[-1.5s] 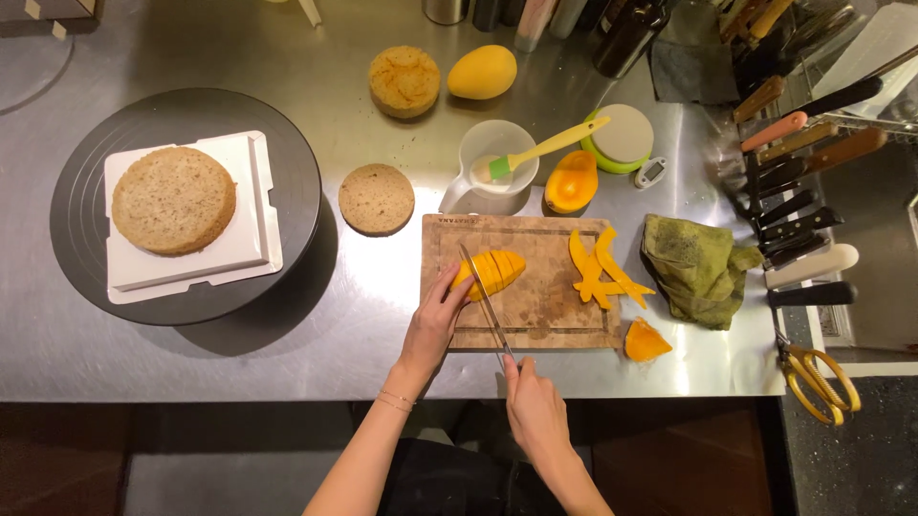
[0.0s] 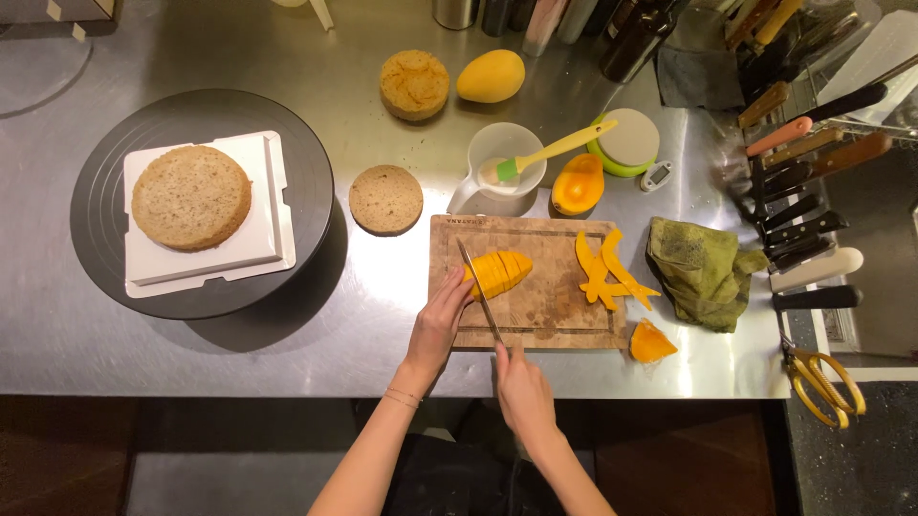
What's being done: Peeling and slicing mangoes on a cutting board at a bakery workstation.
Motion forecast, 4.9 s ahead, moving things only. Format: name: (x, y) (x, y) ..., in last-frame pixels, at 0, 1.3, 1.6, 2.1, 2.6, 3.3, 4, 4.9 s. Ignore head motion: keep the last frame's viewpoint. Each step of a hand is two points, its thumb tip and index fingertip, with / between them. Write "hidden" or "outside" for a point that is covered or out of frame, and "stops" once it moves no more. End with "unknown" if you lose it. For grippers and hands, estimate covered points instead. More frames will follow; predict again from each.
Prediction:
long knife with black handle: (482, 301) (496, 337) (698, 357) (759, 418) outside outside outside outside
bunch of mango peel strips: (608, 277) (608, 277) (611, 275) (588, 264) (552, 236) (415, 263) outside outside
single mango peel strip: (618, 262) (618, 262) (618, 262) (618, 262) (618, 262) (605, 261) outside hidden
left hand: (469, 302)/(472, 278) (472, 299)/(470, 275) (590, 310)/(634, 260) (593, 252)/(601, 247) (564, 239)/(567, 240) (441, 263)/(446, 257) outside outside
right hand: (499, 352)/(512, 363) (516, 388)/(527, 405) (692, 416)/(670, 426) (735, 463)/(696, 465) outside (619, 274)/(628, 264) outside outside

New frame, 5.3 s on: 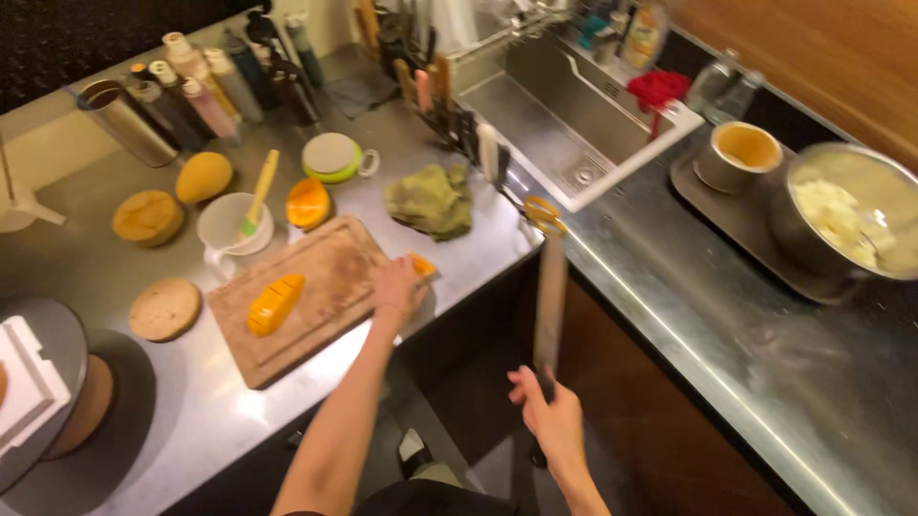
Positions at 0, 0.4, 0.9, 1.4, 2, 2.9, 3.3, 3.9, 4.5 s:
long knife with black handle: (548, 330) (425, 229) (398, 158) (420, 166) (360, 158) (610, 233) outside outside outside
triangular mango chunk: (422, 267) (387, 270) (344, 220) (344, 219) (339, 240) (417, 296) (637, 495) outside outside
clear plastic wrap: (425, 272) (396, 279) (372, 229) (367, 237) (353, 255) (481, 305) outside outside outside
left hand: (429, 286)/(409, 265) (373, 272)/(367, 271) (334, 245)/(329, 234) (321, 225)/(316, 238) (311, 229)/(329, 237) (412, 280)/(442, 296) (645, 472)/(660, 514) outside outside
right hand: (531, 375)/(516, 381) (391, 270)/(396, 278) (362, 212)/(371, 233) (373, 216)/(378, 219) (341, 212)/(345, 218) (531, 283)/(529, 284) outside outside outside

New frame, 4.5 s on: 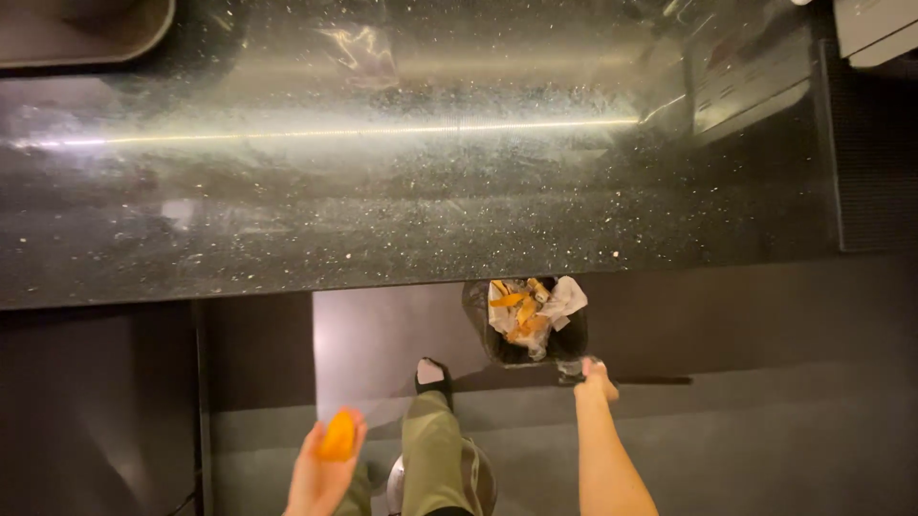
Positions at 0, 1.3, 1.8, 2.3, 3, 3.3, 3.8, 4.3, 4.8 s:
long knife with black handle: (635, 380) (625, 331) (583, 369) (2, 449) outside outside outside outside outside
triangular mango chunk: (339, 437) (287, 436) (235, 431) outside outside outside outside outside outside
clear plastic wrap: (571, 371) (562, 330) (528, 326) hidden hidden hidden hidden hidden hidden
left hand: (321, 422)/(345, 409) (272, 433)/(285, 404) (212, 436)/(234, 401) outside outside outside outside outside outside
right hand: (597, 362)/(597, 366) (595, 319)/(588, 327) (620, 345)/(620, 341) outside outside outside outside outside outside

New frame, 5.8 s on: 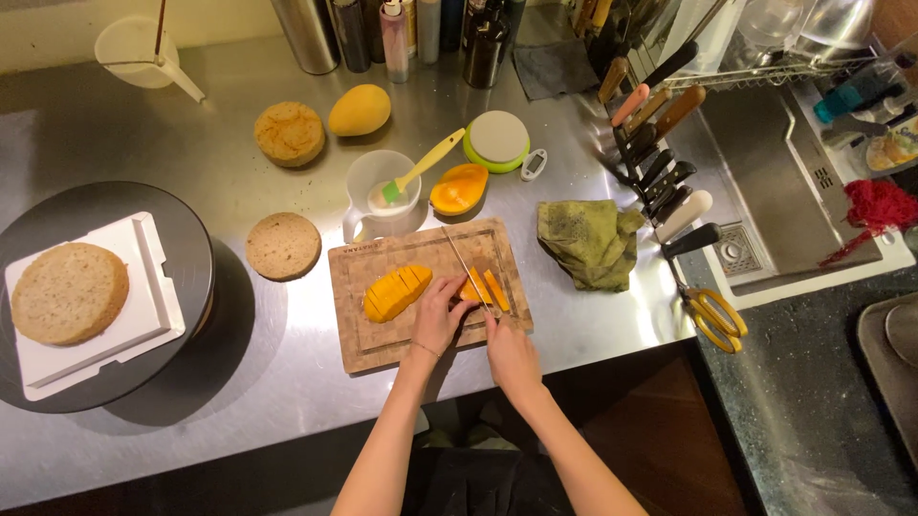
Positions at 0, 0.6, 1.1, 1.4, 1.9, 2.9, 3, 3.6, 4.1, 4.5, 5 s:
long knife with black handle: (475, 287) (484, 299) (480, 310) (469, 295) (482, 319) (664, 480) outside outside (602, 408) (570, 306) (556, 285)
triangular mango chunk: (472, 290) (468, 283) (469, 285) (469, 285) (472, 281) (604, 479) outside hidden hidden hidden hidden
mango slice: (496, 291) (496, 291) (496, 291) (496, 291) (496, 291) (496, 291) (496, 291) (496, 291) (496, 291) (501, 289) (497, 271)
left hand: (478, 304)/(468, 275) (466, 298)/(461, 284) (464, 299)/(461, 284) (466, 296)/(465, 285) (470, 291)/(458, 271) (583, 483)/(592, 467) outside outside (511, 328)/(494, 279) (508, 322)/(509, 267) (497, 298)/(501, 254)
right hand: (488, 320)/(502, 339) (504, 342)/(515, 358) (493, 352)/(511, 373) (482, 328)/(496, 347) (490, 357)/(501, 379) outside outside outside (601, 491)/(593, 458) (559, 363)/(547, 344) (552, 340)/(542, 324)

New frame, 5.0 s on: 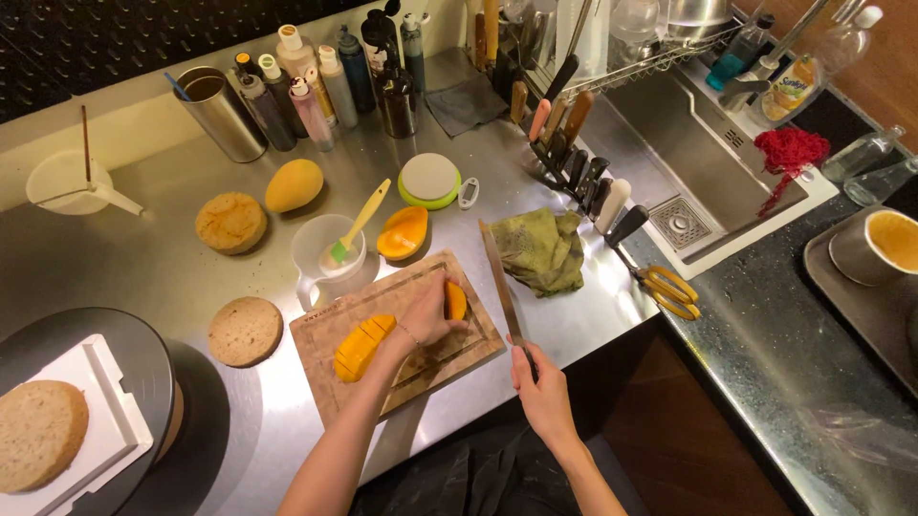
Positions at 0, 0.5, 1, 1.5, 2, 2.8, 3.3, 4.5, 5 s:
long knife with black handle: (506, 301) (371, 340) (335, 327) (328, 335) (323, 326) (321, 322) (433, 286) outside outside
mango slice: (455, 301) (397, 287) (381, 295) (378, 304) (355, 308) (329, 329) (321, 335) hidden hidden
thin curved mango peel: hidden hidden hidden hidden (406, 334) (415, 344) (466, 344) outside outside
mango slice: (440, 315) (440, 315) (440, 315) (440, 315) (440, 315) (440, 315) (440, 315) (483, 295) outside
left hand: (461, 327)/(454, 284) (379, 253)/(388, 253) (361, 262)/(363, 262) (340, 246)/(374, 275) (283, 261)/(352, 325) (382, 359)/(400, 339) (337, 327)/(330, 320) (477, 308)/(485, 287) outside
right hand: (515, 354)/(504, 341) (434, 369)/(429, 315) (411, 361)/(403, 306) (420, 365)/(411, 304) (415, 366)/(402, 308) (408, 366)/(398, 316) (466, 352)/(462, 322) outside outside

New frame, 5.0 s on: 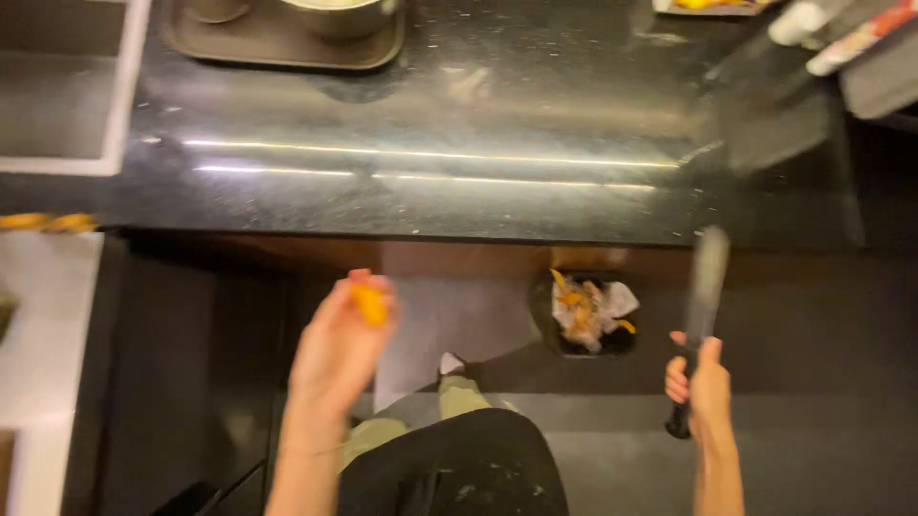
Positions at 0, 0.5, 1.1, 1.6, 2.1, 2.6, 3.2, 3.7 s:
long knife with black handle: (699, 327) (357, 403) (324, 399) (305, 415) (314, 383) (676, 259) (525, 238) (138, 300)
mango slice: (369, 302) (399, 338) (364, 371) (345, 403) (346, 475) (432, 349) (382, 324) hidden
thin curved mango peel: hidden hidden hidden hidden (412, 396) (650, 303) hidden hidden
left hand: (341, 288)/(353, 274) (370, 311)/(367, 307) (332, 330)/(328, 323) (259, 332)/(336, 384) (314, 383)/(403, 401) (386, 293)/(465, 271) (341, 286)/(376, 261) outside
right hand: (713, 338)/(674, 335) (445, 421)/(431, 348) (418, 411)/(400, 346) (421, 423)/(399, 359) (442, 404)/(411, 362) (678, 331)/(676, 296) (490, 323)/(472, 319) (153, 347)/(154, 347)

